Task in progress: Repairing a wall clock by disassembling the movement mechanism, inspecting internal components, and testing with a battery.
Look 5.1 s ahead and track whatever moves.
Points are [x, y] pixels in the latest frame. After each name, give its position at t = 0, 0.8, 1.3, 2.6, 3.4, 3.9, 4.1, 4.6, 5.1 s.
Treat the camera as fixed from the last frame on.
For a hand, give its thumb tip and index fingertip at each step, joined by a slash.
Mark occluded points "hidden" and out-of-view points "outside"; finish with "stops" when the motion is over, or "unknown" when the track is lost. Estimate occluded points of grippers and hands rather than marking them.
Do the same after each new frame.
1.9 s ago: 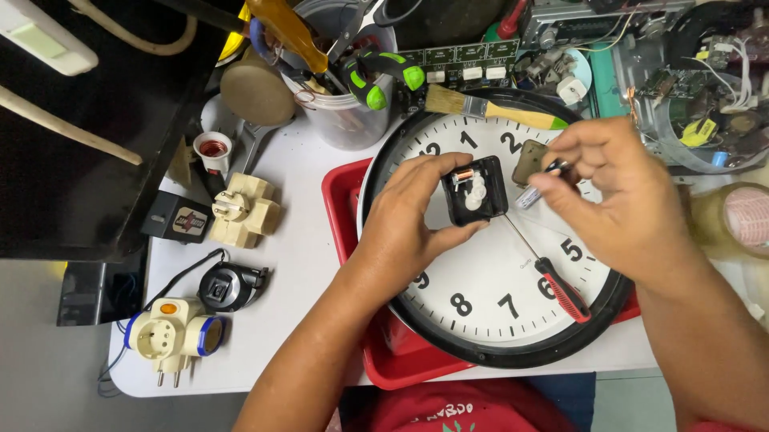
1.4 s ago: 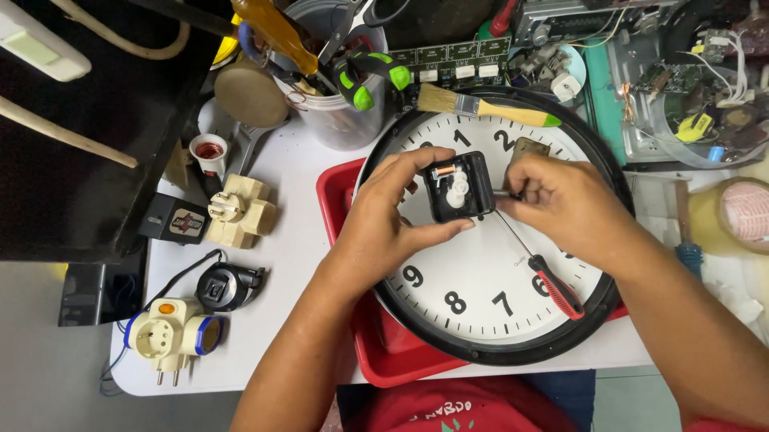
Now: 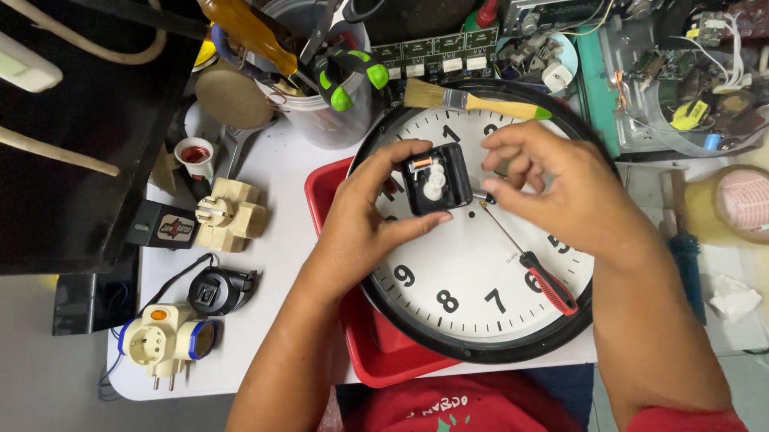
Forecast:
black clock movement mechanism: [436, 179] [447, 188] [445, 188] [456, 182] [453, 195] [456, 193] [457, 192] [459, 189] [462, 187]
small translucent white gear: [433, 191] [442, 197] [440, 198] [451, 191] [447, 204] [450, 204] [450, 203] [453, 199] [458, 195]
small white gear with thin metal shaft: [437, 180] [447, 188] [445, 187] [458, 180] [456, 195] [458, 193] [459, 192] [462, 187] [465, 183]
left hand: [447, 219]/[428, 146] [452, 224]/[442, 159] [452, 225]/[443, 159] [449, 202]/[446, 207] [449, 204]/[442, 206] [450, 203]/[449, 205] stops
right hand: [492, 187]/[486, 148] [469, 227]/[455, 152] [467, 226]/[455, 150] [471, 230]/[471, 144] [469, 240]/[470, 158] [471, 241]/[473, 156] [472, 238]/[477, 153] [475, 234]/[475, 152] [478, 230]/[477, 149]

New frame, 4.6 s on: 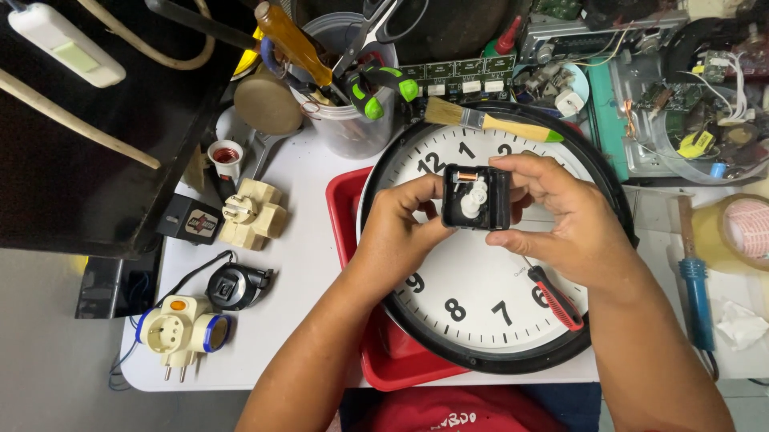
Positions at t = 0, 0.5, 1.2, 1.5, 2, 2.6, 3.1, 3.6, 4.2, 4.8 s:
black clock movement mechanism: [476, 198] [479, 196] [483, 193] [487, 195] [501, 209] stops
small translucent white gear: [470, 206] [474, 203] [479, 196] [484, 198] [507, 214] stops
small white gear with thin metal shaft: [478, 196] [481, 192] [484, 187] [489, 189] [508, 204] stops
left hand: [468, 213]/[468, 202] [467, 212]/[468, 208] [468, 209]/[474, 205] [471, 212]/[476, 211] [484, 227]/[479, 225] [487, 228]/[488, 226] [486, 226]/[484, 228] [485, 226]/[485, 228] [485, 224]/[486, 226] [483, 225]/[474, 231]
right hand: [489, 240]/[492, 164] [492, 237]/[494, 162] [499, 225]/[493, 163] [509, 226]/[495, 165] [534, 226]/[488, 170] stops

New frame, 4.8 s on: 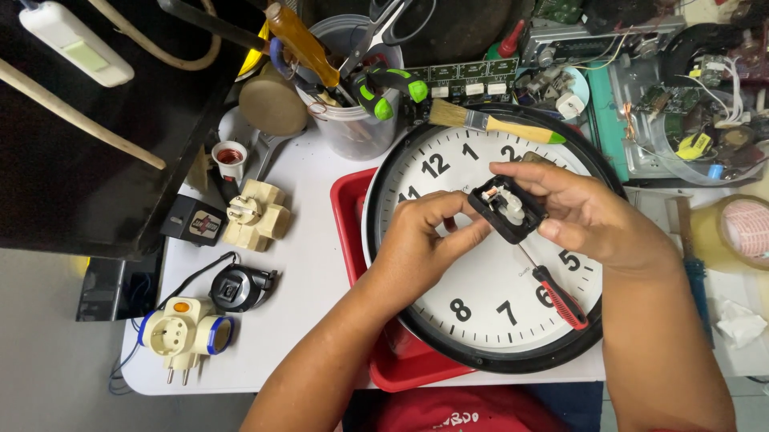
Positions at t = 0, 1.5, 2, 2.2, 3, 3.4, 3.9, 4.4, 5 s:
black clock movement mechanism: [506, 209] [507, 208] [521, 200] [527, 200] [518, 188] [520, 186] [515, 188] [512, 191] [545, 213]
small translucent white gear: [513, 212] [515, 213] [529, 206] [534, 207] [521, 196] [523, 193] [518, 195] [517, 199] [553, 223]
small white gear with thin metal shaft: [514, 203] [516, 203] [531, 196] [536, 197] [521, 184] [523, 182] [518, 184] [517, 186] [550, 209]
left hand: [492, 222]/[483, 228] [494, 224]/[495, 224] [476, 268]/[474, 254] [515, 411]/[518, 412] outside outside unknown
right hand: [541, 224]/[495, 170] [544, 226]/[497, 171] [562, 221]/[518, 162] [567, 222]/[522, 160] [559, 210]/[503, 144] [562, 209]/[505, 143] [559, 212]/[506, 147] [557, 213]/[497, 148] [593, 234]/[530, 170]

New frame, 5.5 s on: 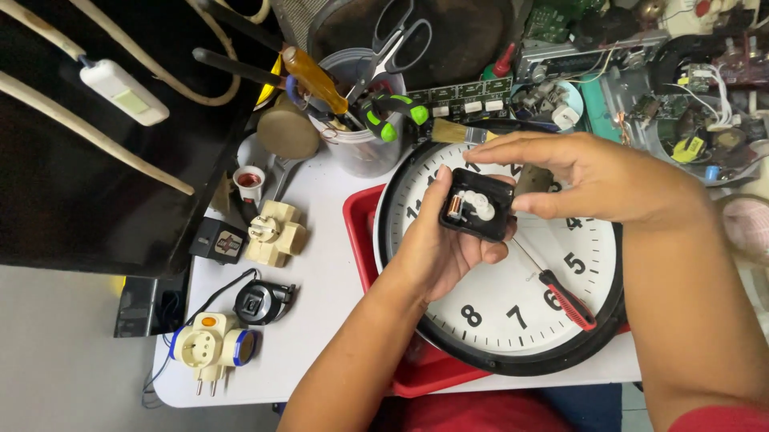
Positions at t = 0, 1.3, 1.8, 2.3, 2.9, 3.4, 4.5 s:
black clock movement mechanism: [478, 205] [473, 199] [473, 202] [472, 202] [475, 202] [475, 203] [450, 188]
small translucent white gear: [485, 211] [484, 193] [487, 192] [486, 193] [489, 194] [491, 196] hidden
small white gear with thin metal shaft: [479, 202] [472, 193] [473, 194] [472, 194] [475, 194] [476, 196] [451, 181]
left hand: [448, 165]/[512, 183] [441, 176]/[490, 173] [438, 176]/[493, 183] [437, 174]/[492, 181] [438, 177]/[492, 185] [441, 178]/[492, 182] [413, 166]/[475, 165]
right hand: [518, 203]/[473, 159] [495, 198]/[485, 189] [498, 197]/[487, 189] [498, 199]/[486, 190] [501, 196]/[488, 191] [505, 194]/[489, 188] [476, 269]/[474, 262]

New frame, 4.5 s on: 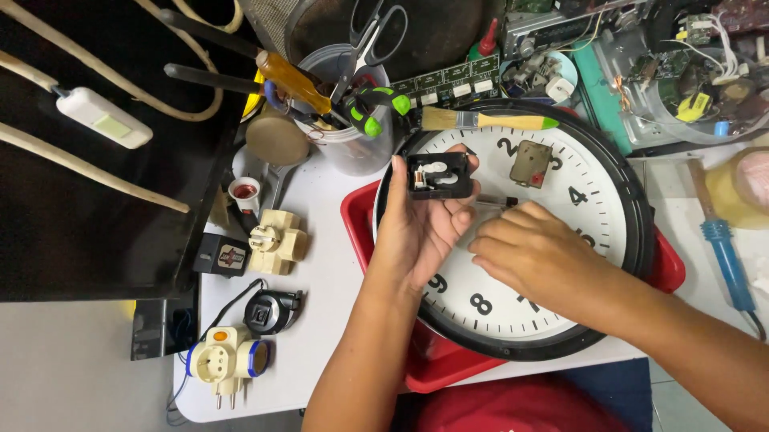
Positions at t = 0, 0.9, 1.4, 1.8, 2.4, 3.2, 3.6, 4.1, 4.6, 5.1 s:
black clock movement mechanism: [439, 175] [443, 177] [451, 180] [453, 180] [454, 182] [407, 177] [335, 224] [409, 262] [454, 256] [459, 262]
small white gear with thin metal shaft: [439, 168] [444, 172] [450, 172] [452, 168] [456, 165] [501, 121] [584, 137] [605, 167] [489, 249] [474, 252]
left hand: [398, 158]/[463, 148] [403, 155]/[466, 146] [411, 156]/[462, 158] [412, 157]/[469, 161] [412, 158]/[471, 160] [363, 160]/[431, 143] [291, 212]/[359, 186] [362, 250]/[426, 218] [415, 242]/[467, 215] [420, 242]/[476, 245]
right hand: [476, 255]/[473, 248] [505, 209]/[501, 199] [463, 180]/[447, 168] [471, 170]/[450, 169] [478, 168]/[455, 166] [515, 132]/[499, 117] [589, 139]/[579, 118] [616, 172]/[597, 155] [498, 253]/[489, 240] [483, 260]/[469, 245]

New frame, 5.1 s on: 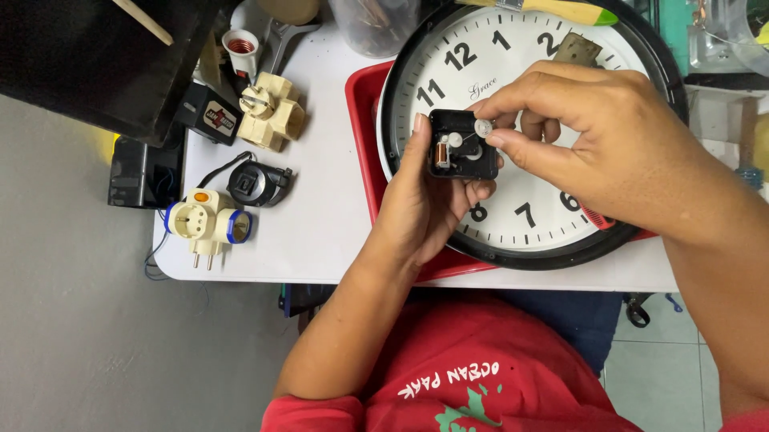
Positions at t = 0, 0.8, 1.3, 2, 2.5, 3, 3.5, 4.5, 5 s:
black clock movement mechanism: [463, 145] [469, 145] [471, 147] [471, 147] [472, 150] [473, 148] [474, 149] stops
small white gear with thin metal shaft: [483, 127] [486, 122] [480, 124] [477, 138] [476, 141] [478, 139] [478, 140] [479, 137] [485, 136]
left hand: [424, 113]/[486, 129] [429, 113]/[494, 126] [431, 112]/[495, 123] [430, 112]/[499, 125] [429, 114]/[496, 125] [423, 117]/[500, 133] stops
right hand: [491, 138]/[480, 117] [497, 133]/[486, 115] [492, 131]/[474, 119] [496, 133]/[477, 126] [494, 139]/[492, 146] [506, 139]/[480, 138] [510, 133]/[483, 135] [496, 141]/[485, 140] [499, 141]/[488, 138]

